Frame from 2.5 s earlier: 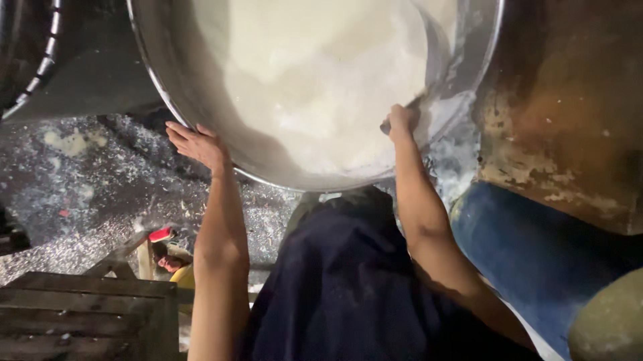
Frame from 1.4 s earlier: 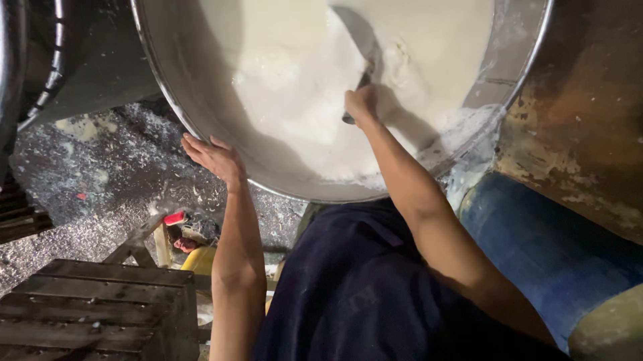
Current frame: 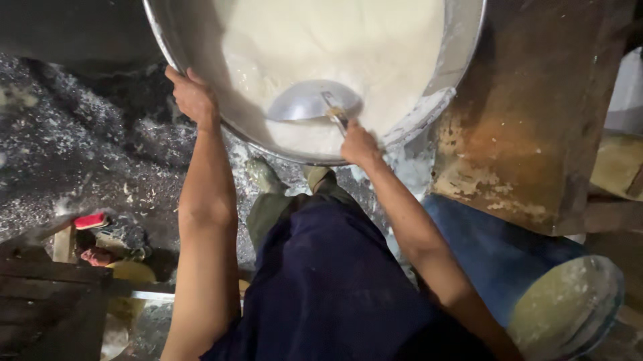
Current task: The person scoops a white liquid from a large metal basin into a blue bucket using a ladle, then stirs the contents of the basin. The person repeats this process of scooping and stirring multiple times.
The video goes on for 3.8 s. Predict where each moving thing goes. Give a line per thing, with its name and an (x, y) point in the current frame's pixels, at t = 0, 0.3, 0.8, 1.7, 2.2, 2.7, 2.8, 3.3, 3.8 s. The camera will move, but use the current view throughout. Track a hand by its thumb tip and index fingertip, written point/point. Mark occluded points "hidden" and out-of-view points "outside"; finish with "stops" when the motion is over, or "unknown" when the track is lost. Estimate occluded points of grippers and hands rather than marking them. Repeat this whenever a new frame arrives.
wide metal ladle with handle: (320, 103) (360, 116) (419, 119) (486, 43) (409, 66) (381, 96) (375, 88) (326, 40) (262, 41)
left hand: (192, 70)/(172, 66) (193, 69)/(174, 65) (199, 68)/(177, 62) (197, 74)/(176, 68) (193, 74)/(177, 73) (188, 74)/(169, 79) (187, 75)/(170, 80) (189, 78)/(173, 79) (193, 81)/(176, 79)
right hand: (351, 141)/(354, 127) (387, 152)/(394, 138) (467, 159)/(469, 144) (494, 108)/(521, 87) (380, 100)/(386, 102) (350, 118)/(352, 119) (346, 115)/(347, 115) (315, 82)/(319, 81) (287, 86)/(294, 70)

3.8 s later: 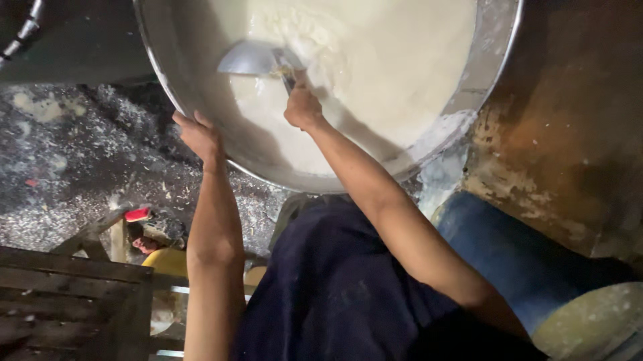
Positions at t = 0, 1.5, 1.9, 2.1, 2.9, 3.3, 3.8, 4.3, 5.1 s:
wide metal ladle with handle: (267, 61) (410, 152) (479, 156) (527, 165) outside outside outside (311, 67) (427, 103)
left hand: (198, 110)/(182, 109) (201, 100)/(182, 97) (204, 101)/(185, 96) (203, 100)/(183, 94) (200, 106)/(184, 107) (198, 110)/(186, 112) (197, 111)/(186, 114) (204, 109)/(190, 112) (205, 105)/(191, 106)
right hand: (294, 105)/(302, 88) (455, 195)/(459, 178) (550, 221)/(560, 195) (603, 228)/(610, 205) (386, 60)/(403, 51) outside (289, 31)/(300, 5) (332, 104)/(345, 85) (460, 140)/(468, 121)

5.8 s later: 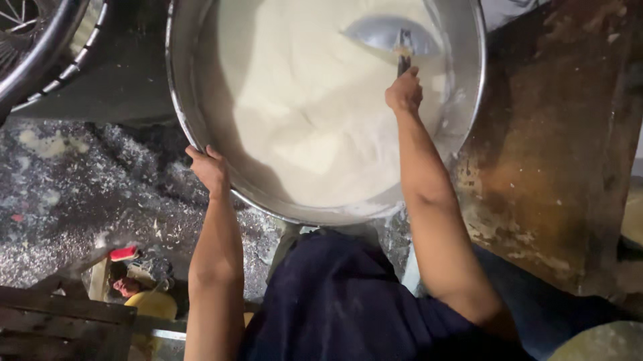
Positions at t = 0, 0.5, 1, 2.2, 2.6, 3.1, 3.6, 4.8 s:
wide metal ladle with handle: (397, 38) (347, 97) (273, 108) (250, 43) (272, 89) (343, 125) (405, 139) (310, 91)
left hand: (209, 146)/(197, 146) (211, 147)/(199, 149) (205, 143)/(191, 145) (202, 144)/(191, 147) (199, 135)/(188, 140) (204, 132)/(193, 135) (210, 132)/(198, 134) (210, 136)/(199, 140)
right hand: (396, 86)/(413, 72) (355, 136)/(366, 126) (301, 168)/(306, 161) (276, 84)/(284, 56) (295, 118)/(303, 98) (357, 157)/(365, 144) (435, 174)/(446, 158) (327, 131)/(338, 106)

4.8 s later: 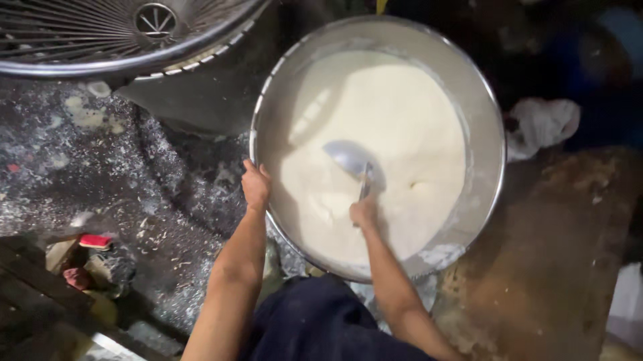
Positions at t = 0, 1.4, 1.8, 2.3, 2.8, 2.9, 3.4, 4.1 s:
wide metal ladle with handle: (357, 163) (338, 124) (337, 168) (374, 222) (433, 208) (442, 186) (441, 147) (369, 173)
left hand: (264, 166)/(253, 165) (260, 168)/(251, 168) (261, 164)/(251, 165) (264, 163)/(253, 162) (264, 163)/(252, 162) (264, 163)/(253, 162) (265, 164)/(254, 164) (272, 157)/(260, 154)
right hand: (359, 201)/(374, 185) (339, 156)/(356, 142) (343, 200)/(353, 191) (383, 255)/(394, 242) (454, 254)/(463, 243) (459, 240)/(470, 230) (429, 181)/(443, 179) (365, 212)/(378, 204)

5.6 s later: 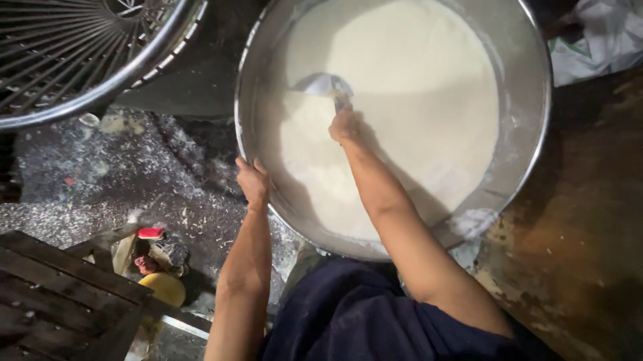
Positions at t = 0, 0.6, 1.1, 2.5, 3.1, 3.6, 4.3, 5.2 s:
wide metal ladle with handle: (329, 87) (377, 160) (446, 213) (397, 178) (402, 79) (392, 67) (382, 161) (481, 153)
left hand: (257, 160)/(244, 159) (262, 162)/(251, 161) (282, 164)/(269, 165) (295, 172)/(278, 172) (292, 160)/(276, 159) (298, 140)/(280, 141) (285, 147)/(274, 147) (282, 153)/(270, 152)
right hand: (338, 122)/(350, 105) (385, 188)/(395, 178) (457, 254)/(467, 240) (399, 222)/(411, 205) (403, 158)/(419, 147) (394, 118)/(404, 109) (391, 190)/(401, 171) (505, 206)/(520, 189)

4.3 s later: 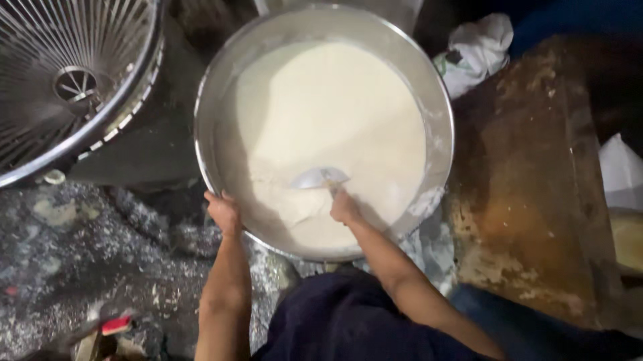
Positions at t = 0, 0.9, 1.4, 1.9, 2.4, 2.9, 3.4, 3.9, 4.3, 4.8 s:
wide metal ladle with handle: (321, 179) (396, 150) (370, 85) (383, 114) (396, 151) (391, 187) (366, 175) (351, 141) (309, 127) (266, 148)
left hand: (225, 187)/(215, 190) (223, 193)/(212, 195) (221, 197)/(210, 199) (224, 197)/(213, 198) (227, 195)/(215, 196) (228, 193)/(215, 197) (224, 194)/(218, 201) (219, 202)/(216, 205) (222, 205)/(212, 205) (221, 200)/(211, 201)
right hand: (336, 203)/(342, 185) (429, 189)/(436, 172) (380, 128)/(389, 119) (378, 148)/(391, 141) (379, 178)/(390, 178) (364, 203)/(371, 200) (345, 191)/(348, 187) (330, 166)/(333, 163) (304, 158)/(310, 156) (284, 179)/(291, 168)

